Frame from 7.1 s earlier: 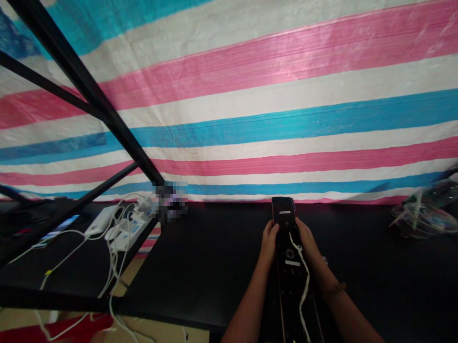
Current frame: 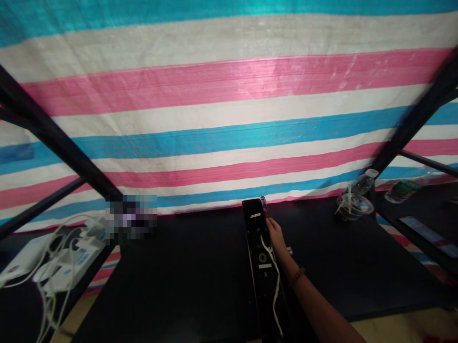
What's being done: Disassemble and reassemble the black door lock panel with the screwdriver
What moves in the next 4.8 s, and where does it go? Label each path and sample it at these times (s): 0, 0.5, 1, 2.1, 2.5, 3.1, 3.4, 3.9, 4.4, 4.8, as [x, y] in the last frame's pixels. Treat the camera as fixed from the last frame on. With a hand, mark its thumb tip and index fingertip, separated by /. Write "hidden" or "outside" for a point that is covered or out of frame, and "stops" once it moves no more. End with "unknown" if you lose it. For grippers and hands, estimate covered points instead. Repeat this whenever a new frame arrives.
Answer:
screwdriver with purple and red handle: [265, 208] [304, 214] [276, 245] [254, 237] [257, 240] [254, 234] [254, 241] [257, 238] [253, 243] [257, 235]
right hand: [266, 218]/[264, 225] [294, 220]/[290, 224] [262, 247]/[258, 251] [252, 250]/[247, 251] [254, 249]/[247, 256] [250, 250]/[247, 250] [253, 250]/[245, 256] [253, 247]/[248, 256] [252, 250]/[245, 257] [251, 245]/[247, 251]

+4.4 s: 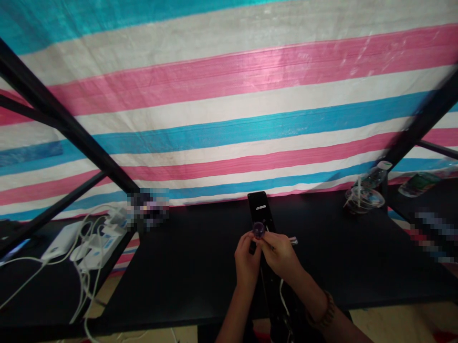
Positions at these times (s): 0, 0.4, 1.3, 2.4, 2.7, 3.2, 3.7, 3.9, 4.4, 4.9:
screwdriver with purple and red handle: [258, 232] [262, 224] [255, 230] [265, 224] [267, 229] [264, 228] [276, 230] [283, 229] [295, 226] [288, 231]
right hand: [258, 237]/[251, 244] [257, 234]/[253, 239] [257, 236]/[254, 242] [260, 236]/[253, 239] [260, 236]/[257, 240] [259, 236]/[255, 240] [267, 236]/[259, 235] [272, 235]/[264, 234] [283, 231]/[276, 231] [275, 234]/[268, 235]

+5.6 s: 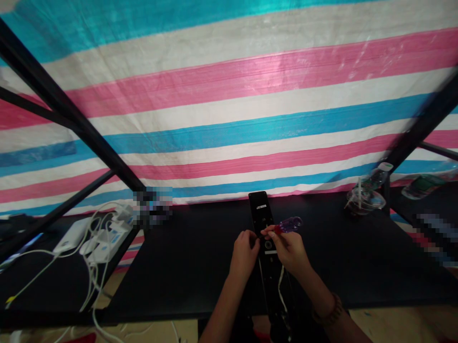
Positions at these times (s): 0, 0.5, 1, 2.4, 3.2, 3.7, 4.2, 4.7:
screwdriver with purple and red handle: [279, 229] [278, 228] [276, 229] [263, 229] [257, 231] [255, 229] [256, 226] [257, 226]
right hand: [270, 233]/[263, 234] [270, 233]/[263, 235] [268, 234]/[260, 237] [258, 234]/[255, 235] [257, 236]/[250, 241] [256, 237]/[248, 239] [259, 236]/[253, 239] [259, 235]/[253, 239]

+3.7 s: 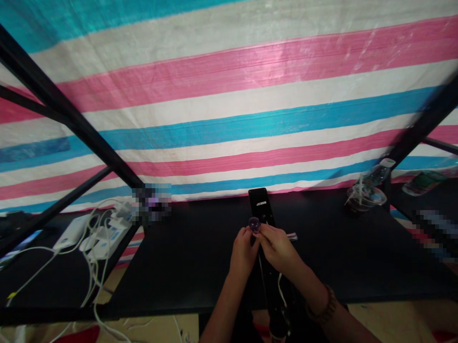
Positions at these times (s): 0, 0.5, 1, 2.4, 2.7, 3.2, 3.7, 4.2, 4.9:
screwdriver with purple and red handle: [255, 227] [256, 223] [257, 223] [310, 212] [305, 208] [286, 179] [280, 177] [271, 167] [266, 167]
left hand: [258, 239]/[260, 235] [257, 238]/[261, 235] [257, 238]/[261, 235] [232, 238]/[235, 239] [226, 237]/[228, 236] [262, 247]/[255, 231] stops
right hand: [256, 235]/[248, 237] [259, 233]/[253, 237] [259, 233]/[253, 237] [295, 212]/[286, 214] [292, 207]/[283, 209] [277, 179]/[271, 184] [273, 179]/[268, 184] [266, 173]/[265, 174] [262, 174]/[261, 175]

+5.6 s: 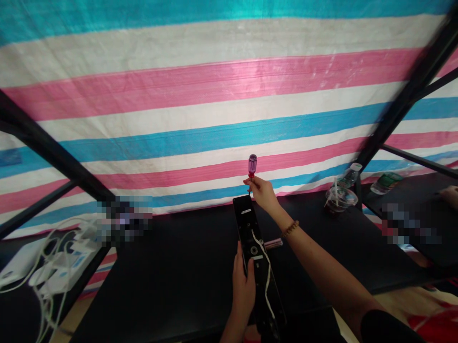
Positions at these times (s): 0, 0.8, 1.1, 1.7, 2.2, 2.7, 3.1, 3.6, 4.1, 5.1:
screwdriver with purple and red handle: [252, 174] [253, 175] [256, 175] [252, 176] [251, 176] [274, 170] [279, 204] [285, 212] [282, 219] [282, 219]
right hand: [248, 182]/[246, 184] [249, 182]/[250, 186] [249, 181]/[250, 180] [247, 184]/[248, 185] [248, 184]/[247, 185] [264, 178]/[261, 179] [268, 211]/[266, 213] [287, 220]/[288, 226] [259, 226]/[257, 215] unknown

